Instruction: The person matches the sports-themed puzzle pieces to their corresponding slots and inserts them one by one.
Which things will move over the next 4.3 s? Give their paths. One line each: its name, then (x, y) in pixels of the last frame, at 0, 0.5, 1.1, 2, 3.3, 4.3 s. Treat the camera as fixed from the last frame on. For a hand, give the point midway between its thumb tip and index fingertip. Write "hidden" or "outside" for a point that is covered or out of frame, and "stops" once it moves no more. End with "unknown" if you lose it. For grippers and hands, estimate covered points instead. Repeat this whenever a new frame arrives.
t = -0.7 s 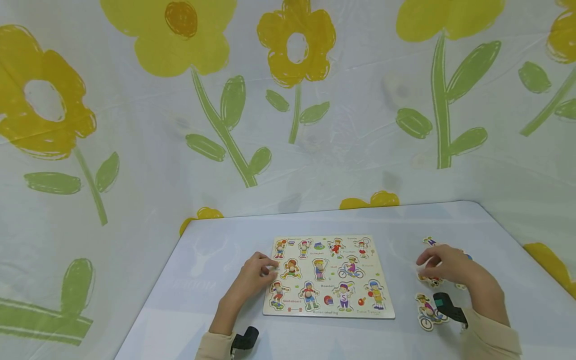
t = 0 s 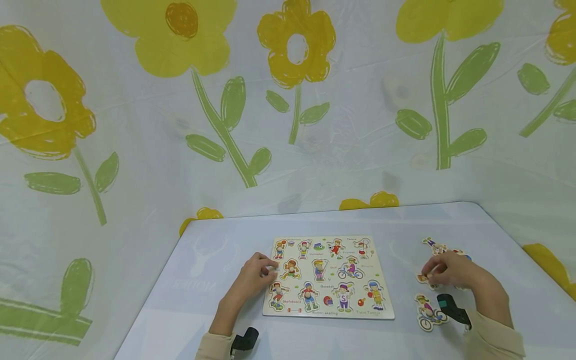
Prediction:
soccer player puzzle piece: (430, 279) (430, 279) (426, 278) (424, 276) (412, 271) (367, 259)
right hand: (427, 278) (427, 278) (424, 276) (420, 273) (409, 270) (370, 258)

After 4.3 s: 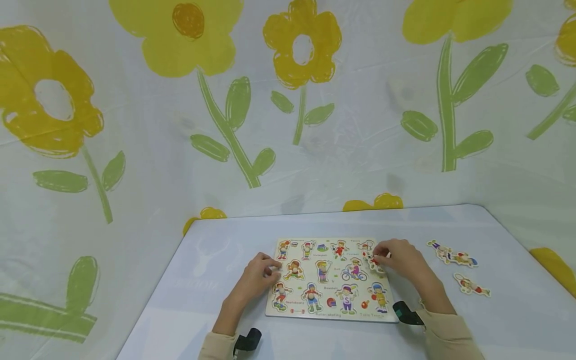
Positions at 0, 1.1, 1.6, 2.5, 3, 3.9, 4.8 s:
soccer player puzzle piece: (372, 261) (341, 251) stops
right hand: (374, 260) (340, 250) (337, 249) (338, 251) (338, 255) (384, 270) (419, 301)

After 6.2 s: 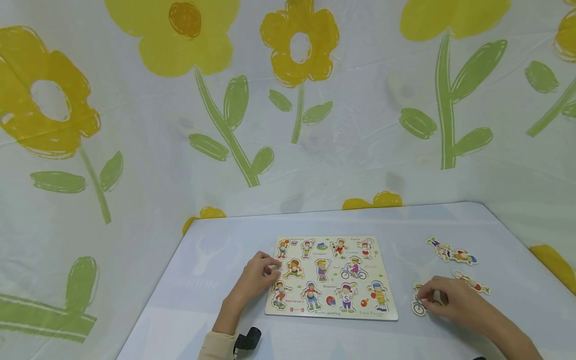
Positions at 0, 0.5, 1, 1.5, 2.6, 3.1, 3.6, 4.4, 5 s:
cyclist puzzle piece: (424, 302) (423, 302) (420, 300) (404, 283) (360, 267) (353, 269) stops
right hand: (420, 305) (420, 304) (418, 303) (401, 286) (361, 268) (352, 270) stops

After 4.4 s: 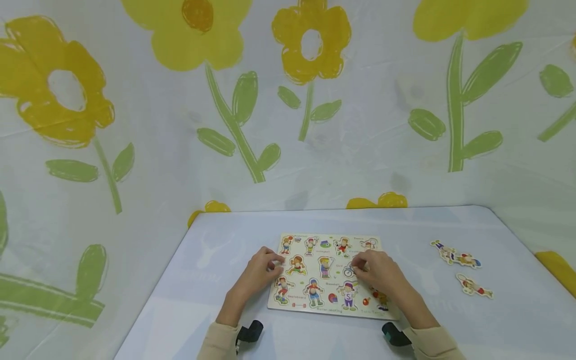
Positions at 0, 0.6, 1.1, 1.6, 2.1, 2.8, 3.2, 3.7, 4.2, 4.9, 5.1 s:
purple baseball player puzzle piece: (445, 252) (445, 252) (445, 252) (445, 252) (445, 252) (442, 249) (440, 248) (437, 248) (428, 252) (425, 257) (425, 256)
right hand: (353, 271) (351, 271) (352, 270) (352, 270) (369, 264) (421, 253) (438, 249) (442, 254) (432, 256) stops

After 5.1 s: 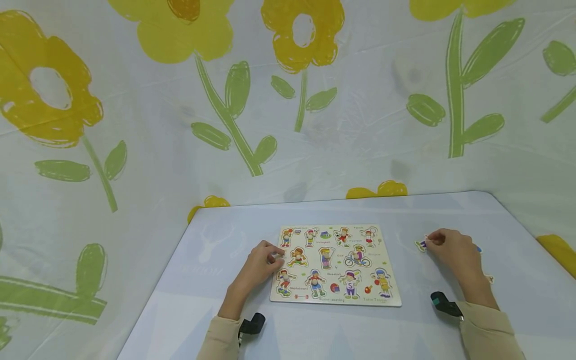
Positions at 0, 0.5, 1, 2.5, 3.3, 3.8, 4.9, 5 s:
purple baseball player puzzle piece: (426, 243) (423, 245) (415, 244) (375, 261) (353, 284) stops
right hand: (429, 243) (427, 244) (415, 245) (371, 262) (352, 283) (348, 286) stops

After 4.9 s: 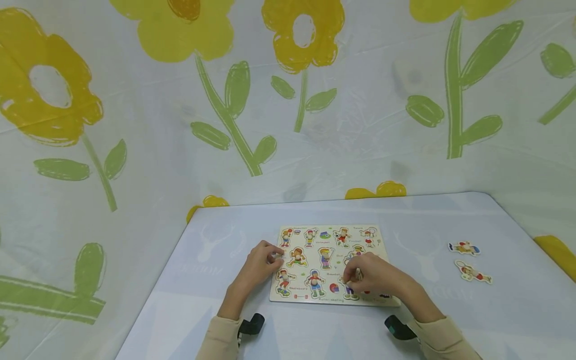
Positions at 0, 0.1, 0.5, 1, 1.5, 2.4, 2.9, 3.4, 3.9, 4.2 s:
right hand: (346, 286) (346, 286) (346, 286) (349, 285) (378, 261) (452, 246) (467, 247) stops

